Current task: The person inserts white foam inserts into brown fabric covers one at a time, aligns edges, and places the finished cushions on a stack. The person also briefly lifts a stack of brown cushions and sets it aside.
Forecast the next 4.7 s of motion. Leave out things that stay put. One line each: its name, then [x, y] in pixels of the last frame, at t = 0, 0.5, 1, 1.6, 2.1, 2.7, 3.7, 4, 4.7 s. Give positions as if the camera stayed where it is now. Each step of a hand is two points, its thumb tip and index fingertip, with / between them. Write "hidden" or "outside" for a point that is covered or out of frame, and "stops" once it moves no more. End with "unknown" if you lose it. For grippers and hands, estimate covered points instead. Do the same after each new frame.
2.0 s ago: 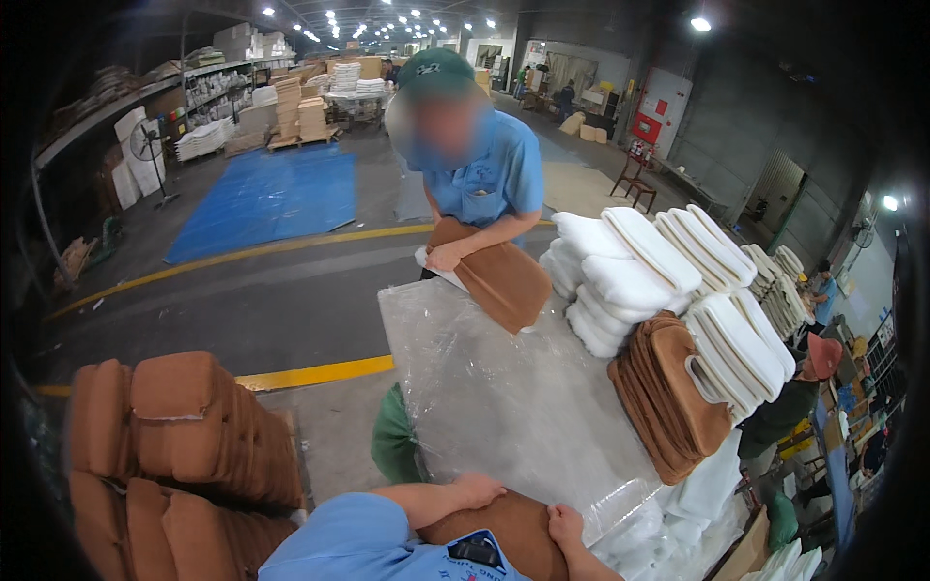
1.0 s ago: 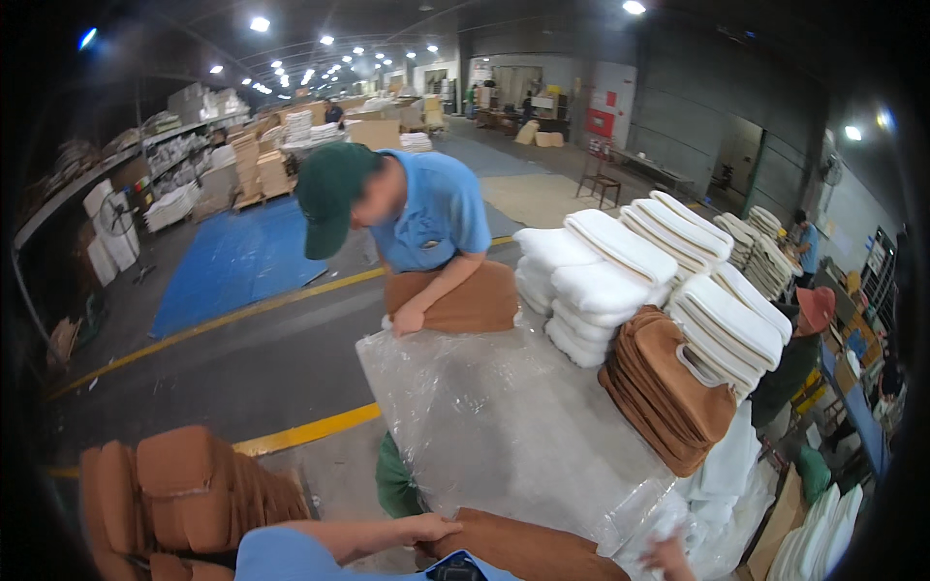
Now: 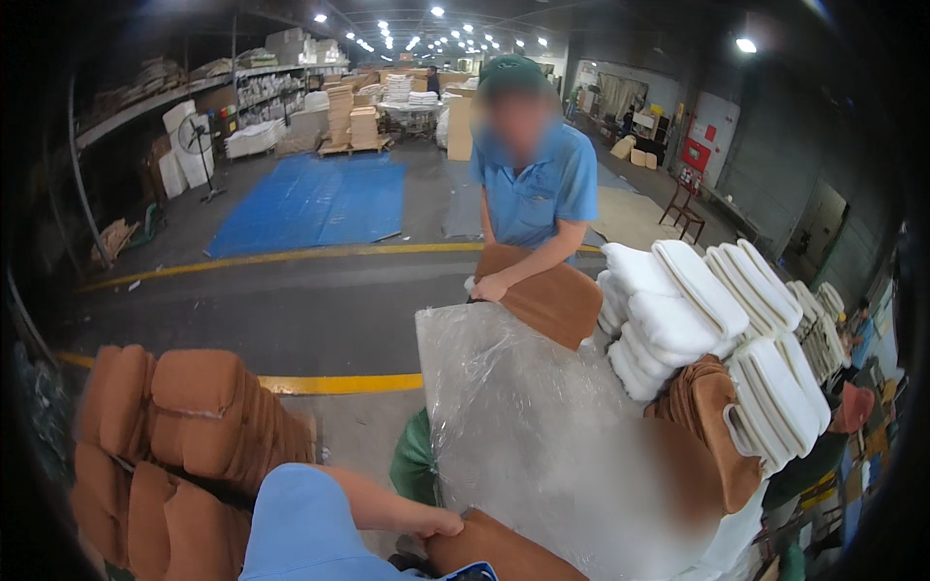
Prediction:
brown cushion cover with white foam insert: [501, 556] outside outside outside outside outside [575, 515] [569, 519] [572, 524]
left hand: [464, 527]/[458, 533] [457, 509]/[445, 515] [462, 505]/[449, 512] [441, 545]/[420, 538] [436, 520]/[420, 533] [447, 511]/[428, 528] [606, 412]/[612, 421] [599, 415]/[614, 418] [599, 442]/[600, 444]
right hand: [597, 563]/[593, 572] outside outside outside outside outside outside/[568, 563] [580, 563]/[584, 547] [616, 437]/[616, 432]

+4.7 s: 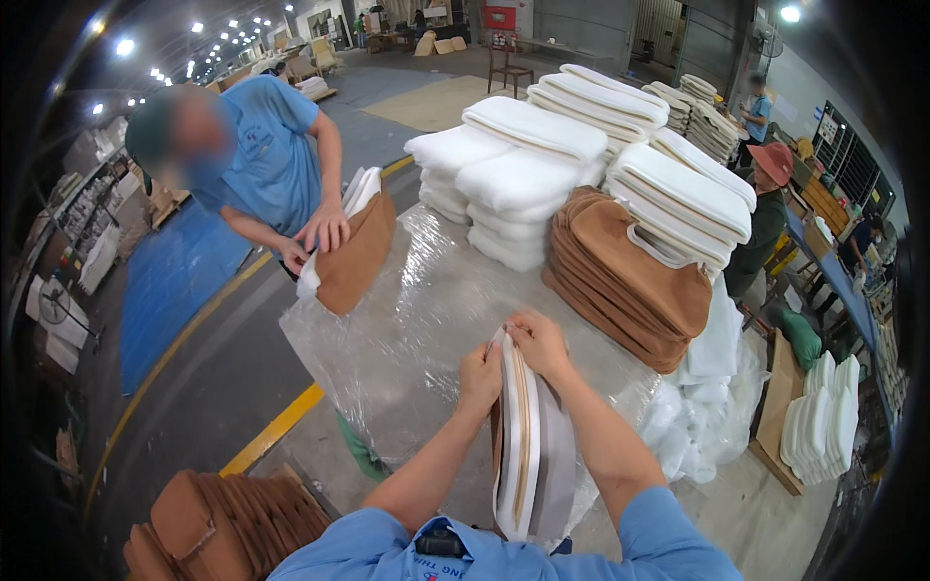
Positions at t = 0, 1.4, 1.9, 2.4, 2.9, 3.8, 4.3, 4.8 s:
brown cushion cover with white foam insert: [525, 439] [516, 437] [503, 442] [523, 437] [534, 428] stops
left hand: [495, 346]/[500, 345] [517, 278]/[521, 285] [559, 346]/[552, 356] [518, 320]/[542, 331] [531, 303]/[551, 316] [535, 296]/[537, 300] [539, 276]/[559, 294] [616, 306]/[615, 331]
right hand: [511, 331]/[508, 324] [503, 340]/[499, 338] [497, 360]/[496, 360] [527, 357]/[523, 357] [587, 268]/[563, 270] [564, 298]/[552, 281] [537, 329]/[535, 325] [542, 345]/[541, 345]

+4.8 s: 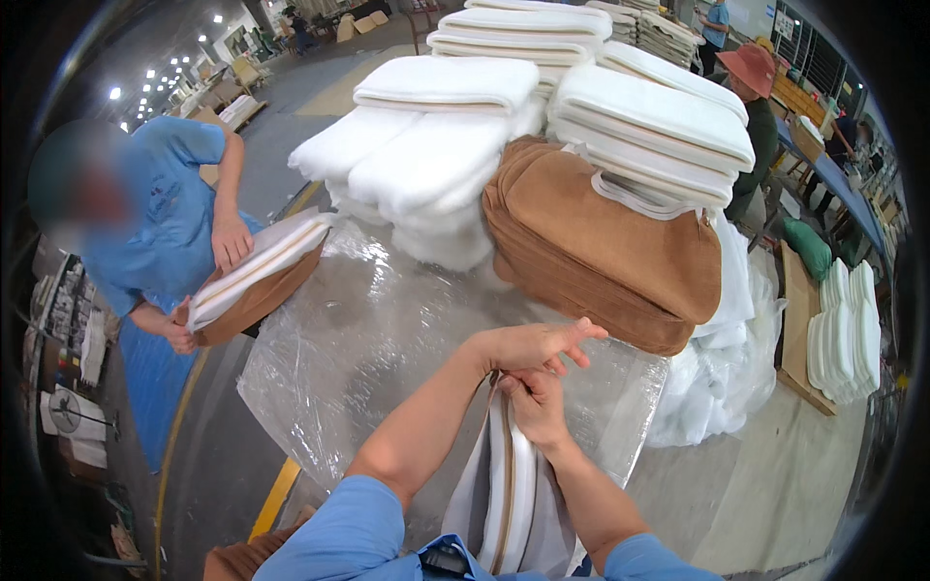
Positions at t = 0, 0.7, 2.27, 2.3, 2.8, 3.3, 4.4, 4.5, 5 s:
brown cushion cover with white foam insert: [509, 479] [525, 477] [535, 510] [535, 511] [556, 513] [575, 509] [583, 506] [567, 507] [577, 497]
small white foam scrap: hidden hidden hidden hidden hidden hidden [718, 398] [660, 415] hidden
left hand: [591, 318]/[599, 335] [502, 339]/[526, 349] [597, 446]/[582, 379] [592, 461]/[575, 390] [577, 498]/[571, 436] [587, 492]/[586, 439] [588, 498]/[591, 442] [589, 499]/[593, 443] [587, 487]/[587, 433]
right hand: [500, 380]/[499, 379] [604, 450]/[605, 432] [619, 427]/[631, 415] [616, 430]/[632, 415] [633, 426]/[639, 419] [649, 443]/[649, 438] [695, 400]/[698, 378] [665, 419]/[662, 396] [728, 404]/[723, 405]

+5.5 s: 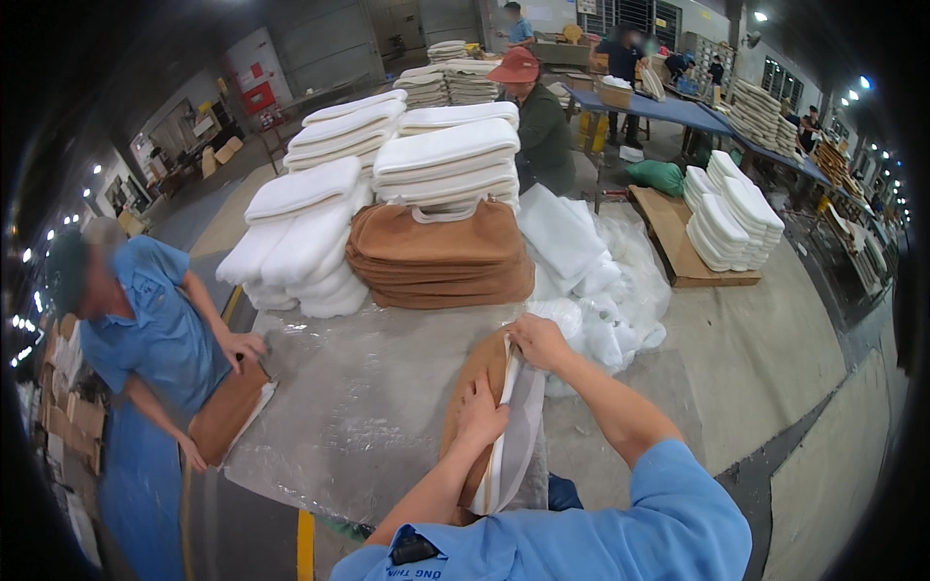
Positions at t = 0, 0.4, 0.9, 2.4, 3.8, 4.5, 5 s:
small white foam scrap: hidden hidden hidden hidden hidden [501, 426] [364, 551]
left hand: [498, 408]/[473, 369] [501, 407]/[474, 369] [499, 406]/[471, 367] [497, 409]/[470, 368] [518, 419]/[494, 378] [500, 435]/[483, 412] [364, 553]/[355, 550]
right hand: [507, 337]/[511, 335] [539, 341]/[549, 340] [506, 346]/[512, 346] [515, 345]/[520, 343] [525, 353]/[526, 354] [488, 394]/[476, 425] [458, 479]/[439, 465]

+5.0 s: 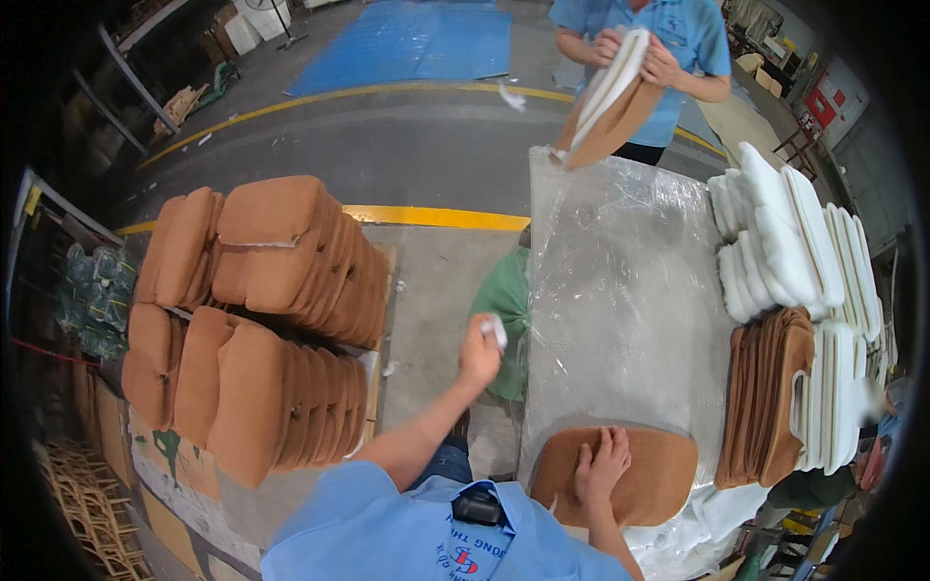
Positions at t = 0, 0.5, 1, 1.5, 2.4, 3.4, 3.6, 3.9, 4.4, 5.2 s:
brown cushion cover with white foam insert: [613, 475] [613, 475] [613, 475] [613, 475] [619, 484] [575, 490] [570, 487] [575, 489] [579, 484] [583, 471]
left hand: [494, 331]/[496, 320] [519, 277]/[523, 268] [511, 288]/[523, 283] [506, 319]/[509, 311] [545, 423]/[551, 433] [586, 452]/[579, 435] [569, 438]/[550, 428] [572, 425]/[552, 424] [567, 408]/[557, 404] [528, 412]/[525, 422]
right hand: [587, 445]/[603, 426] [581, 448]/[593, 434] [576, 443]/[589, 429] [641, 443]/[647, 435] [691, 497]/[675, 492] [635, 463]/[636, 462] [629, 465]/[628, 474] [636, 452]/[634, 459] [646, 447]/[641, 446] [656, 473]/[654, 464]

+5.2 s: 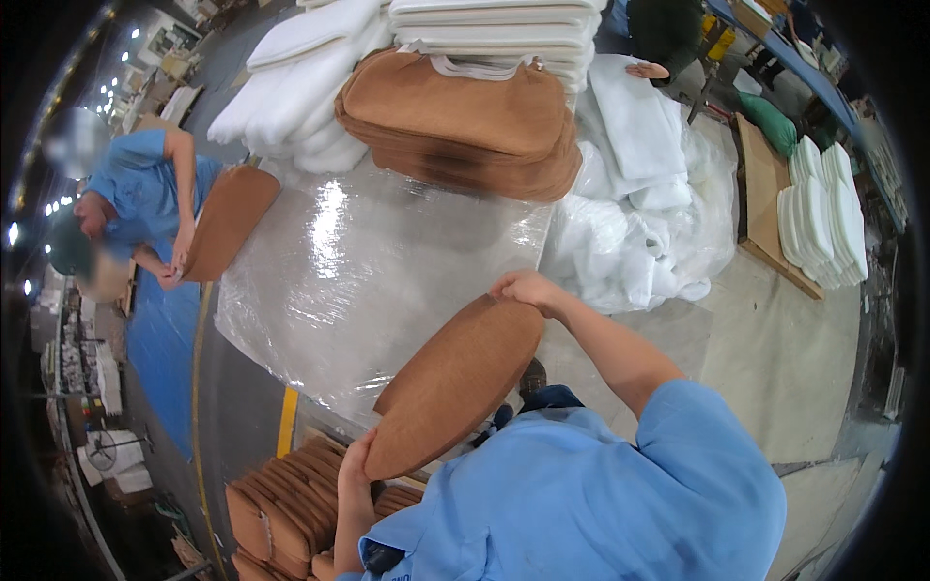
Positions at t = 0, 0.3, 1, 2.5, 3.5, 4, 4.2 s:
brown cushion cover with white foam insert: [455, 385] [445, 384] [408, 356] [454, 367] [463, 359] [460, 334] [422, 337]
left hand: [374, 424]/[391, 424] [380, 414]/[398, 421] [307, 429]/[330, 423] [467, 239]/[473, 233] [446, 249]/[453, 254] [374, 289]/[381, 275] [343, 398]/[365, 381]
right hand: [499, 293]/[490, 292] [499, 284]/[493, 286] [547, 242]/[494, 247] [470, 260]/[475, 267] [457, 218]/[450, 232] [460, 221]/[466, 224] [447, 211]/[449, 222]

